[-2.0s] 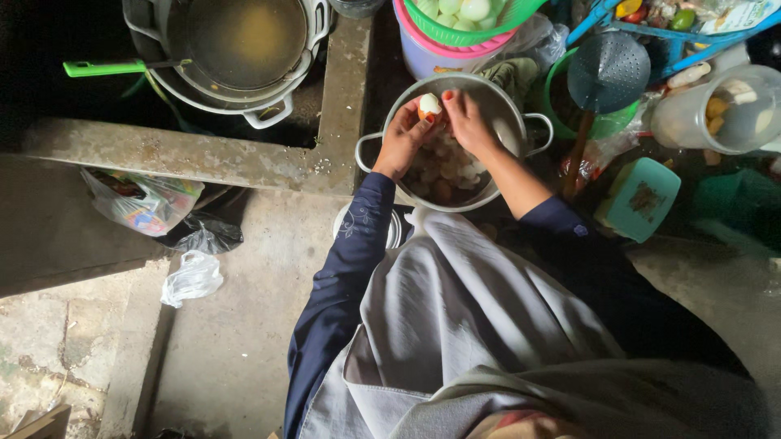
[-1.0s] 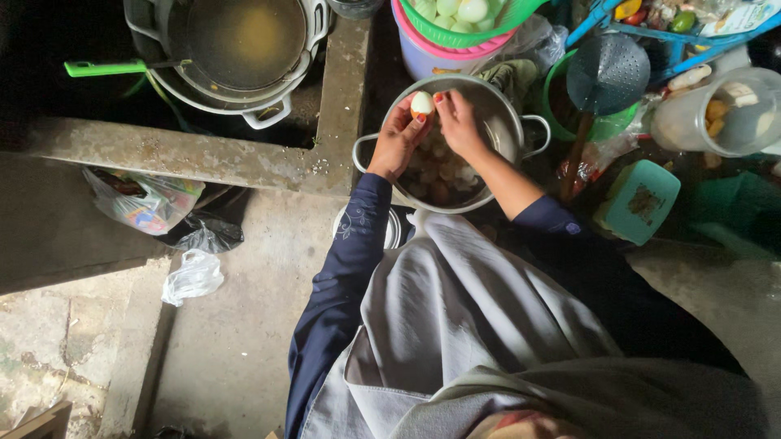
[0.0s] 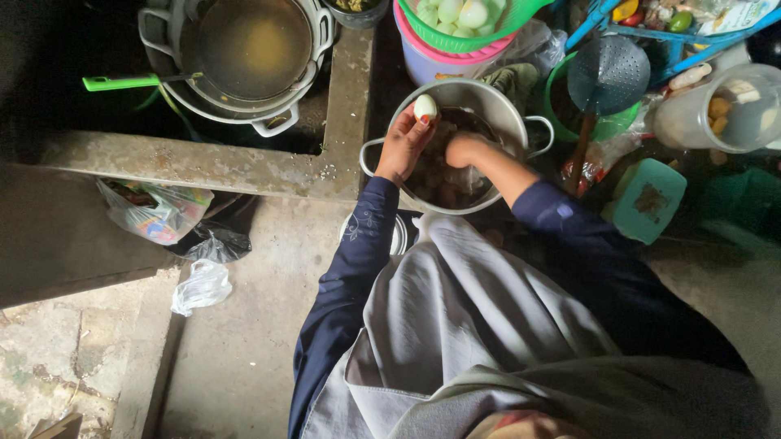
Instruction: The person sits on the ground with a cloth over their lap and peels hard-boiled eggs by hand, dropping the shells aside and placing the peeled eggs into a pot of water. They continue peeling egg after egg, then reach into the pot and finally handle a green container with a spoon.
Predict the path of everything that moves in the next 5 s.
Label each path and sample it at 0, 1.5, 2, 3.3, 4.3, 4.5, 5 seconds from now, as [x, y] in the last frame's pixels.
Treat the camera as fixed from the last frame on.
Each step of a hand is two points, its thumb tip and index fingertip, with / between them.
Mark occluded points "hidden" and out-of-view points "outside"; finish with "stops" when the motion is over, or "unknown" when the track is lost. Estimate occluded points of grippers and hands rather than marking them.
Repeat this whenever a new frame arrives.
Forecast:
white peeled boiled egg: [425, 109] [484, 130] [473, 119] [507, 96] [469, 122] [464, 121] [453, 121]
left hand: [424, 115]/[427, 100] [476, 133]/[480, 121] [466, 126]/[466, 108] [473, 131]/[470, 109] [470, 117]/[469, 109] [461, 116]/[463, 110] [451, 114]/[447, 112]
right hand: [445, 143]/[451, 146] [496, 107]/[493, 116] [487, 104]/[479, 103] [519, 78]/[501, 96] [484, 116]/[478, 104] [487, 109]/[478, 104] [466, 113]/[462, 114]

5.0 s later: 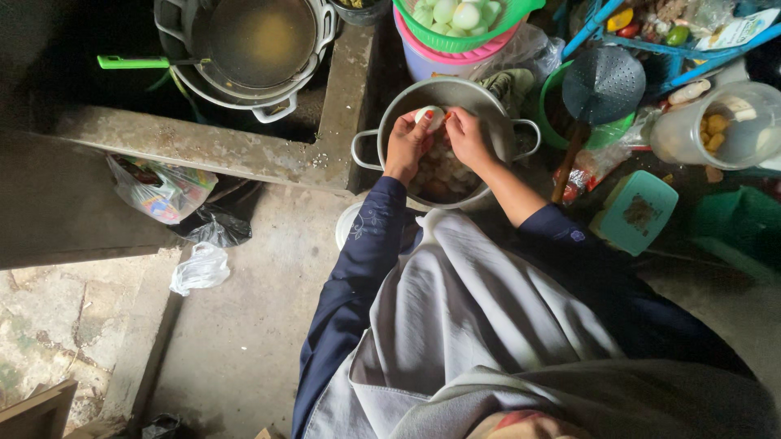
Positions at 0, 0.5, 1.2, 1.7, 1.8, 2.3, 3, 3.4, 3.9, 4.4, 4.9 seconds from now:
white peeled boiled egg: [430, 118] [419, 111] [420, 113] [419, 110] [419, 112] [423, 118] [421, 113] [419, 116] [419, 114] [416, 115] [406, 110]
left hand: [427, 111]/[426, 109] [417, 106]/[417, 103] [408, 105]/[417, 103] [410, 107]/[414, 101] [414, 108]/[416, 102] [415, 114]/[425, 109] [411, 109]/[420, 100] [412, 108]/[424, 106] [410, 109]/[421, 102] [413, 111]/[420, 104] [393, 103]/[414, 101]
right hand: [441, 111]/[438, 112] [431, 109]/[432, 103] [429, 93]/[428, 97] [433, 105]/[430, 118] [434, 88]/[427, 105] [429, 93]/[427, 103] [426, 95]/[423, 93] [427, 94]/[424, 96] [425, 98]/[419, 95] [431, 104]/[427, 93] [447, 155]/[446, 154]

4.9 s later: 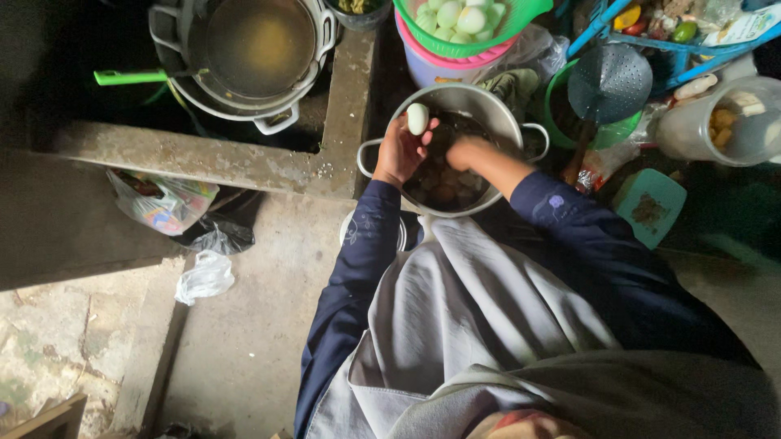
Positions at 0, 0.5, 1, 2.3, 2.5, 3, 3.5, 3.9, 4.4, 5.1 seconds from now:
boiled egg, initially brown-shelled: hidden hidden hidden [336, 107] [332, 97] [387, 135] [391, 136] [407, 139] [428, 144] [428, 143]
right hand: [458, 161]/[456, 160] [458, 150]/[460, 152] [428, 187]/[426, 178] [341, 113]/[319, 100] [330, 104]/[318, 81] [417, 139]/[405, 137] [440, 146]/[440, 140] [442, 138]/[442, 134] [435, 135]/[435, 131] [436, 133]/[435, 129]

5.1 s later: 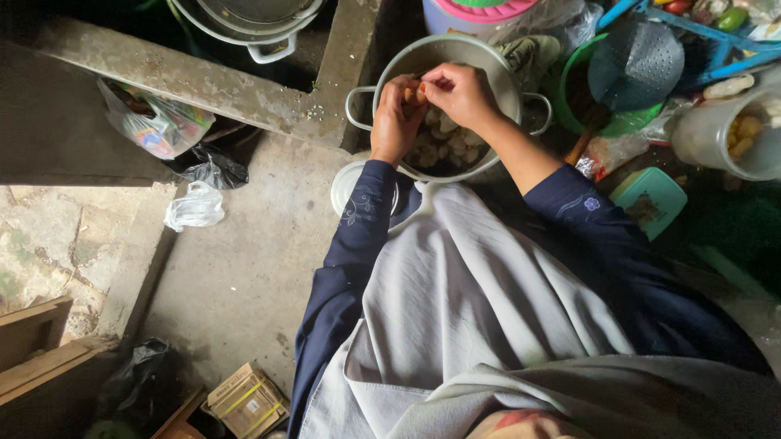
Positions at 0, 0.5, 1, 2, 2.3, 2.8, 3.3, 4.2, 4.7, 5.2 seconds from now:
boiled egg, initially brown-shelled: [414, 95] [417, 91] [423, 92] [419, 89] [416, 90] [420, 86] [422, 83] [421, 83] [419, 83] [406, 78]
left hand: [425, 105]/[412, 84] [428, 104]/[408, 81] [425, 108]/[413, 79] [427, 100]/[408, 75] [422, 101]/[406, 76] [431, 99]/[408, 75] [433, 96]/[415, 71] [423, 98]/[416, 67] [418, 90]/[417, 65] [410, 89]/[405, 63]
right hand: [424, 86]/[424, 81] [437, 90]/[431, 71] [427, 103]/[432, 93] [429, 76]/[423, 72] [426, 86]/[420, 75] [442, 75]/[435, 68] [435, 65]/[426, 69] [438, 69]/[436, 74] [432, 69]/[432, 73] [420, 55]/[410, 70]

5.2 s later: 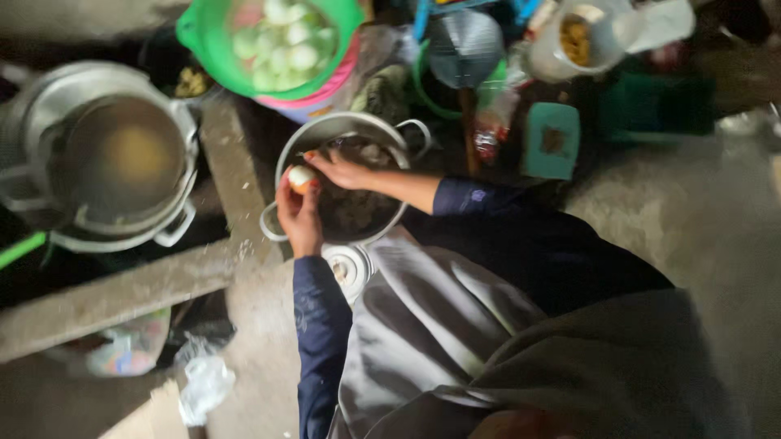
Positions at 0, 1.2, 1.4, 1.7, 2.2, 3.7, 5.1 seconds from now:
boiled egg, initially brown-shelled: [301, 179] [314, 166] [317, 164] [314, 167] [313, 164] [306, 163] [302, 165]
left hand: [311, 186]/[293, 169] [308, 175]/[306, 155] [310, 172]/[311, 154] [302, 174]/[306, 155] [315, 171]/[307, 155] [306, 173]/[304, 155] [301, 169]/[301, 155]
right hand: [300, 159]/[300, 172] [311, 152]/[313, 157] [321, 150]/[321, 153] [323, 142]/[320, 141] [311, 147]/[314, 148] [317, 143]/[315, 147] [316, 152]/[306, 147]

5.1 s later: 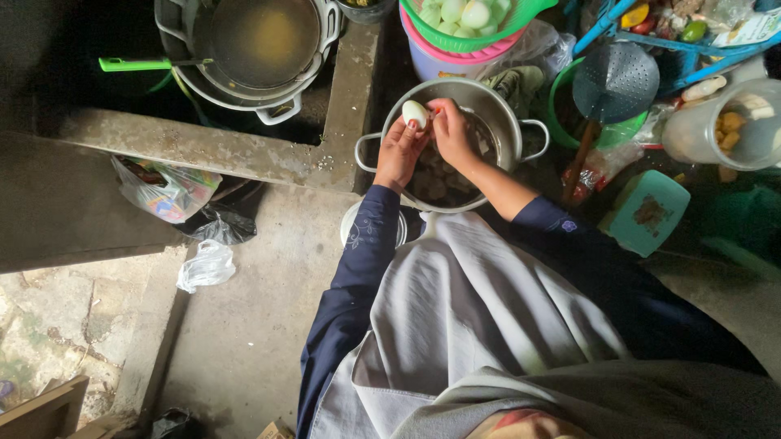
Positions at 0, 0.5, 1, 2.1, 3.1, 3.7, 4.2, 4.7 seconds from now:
left hand: [412, 117]/[418, 105] [414, 118]/[413, 102] [415, 116]/[413, 102] [407, 115]/[406, 99] [417, 119]/[419, 105] [414, 119]/[408, 98] [414, 119]/[409, 101] [392, 113]/[414, 107]
right hand: [433, 108]/[427, 100] [428, 115]/[429, 113] [430, 109]/[425, 99] [434, 102]/[428, 95] [429, 113]/[427, 105] [423, 109]/[421, 105] [432, 108]/[430, 103] [447, 113]/[444, 99]

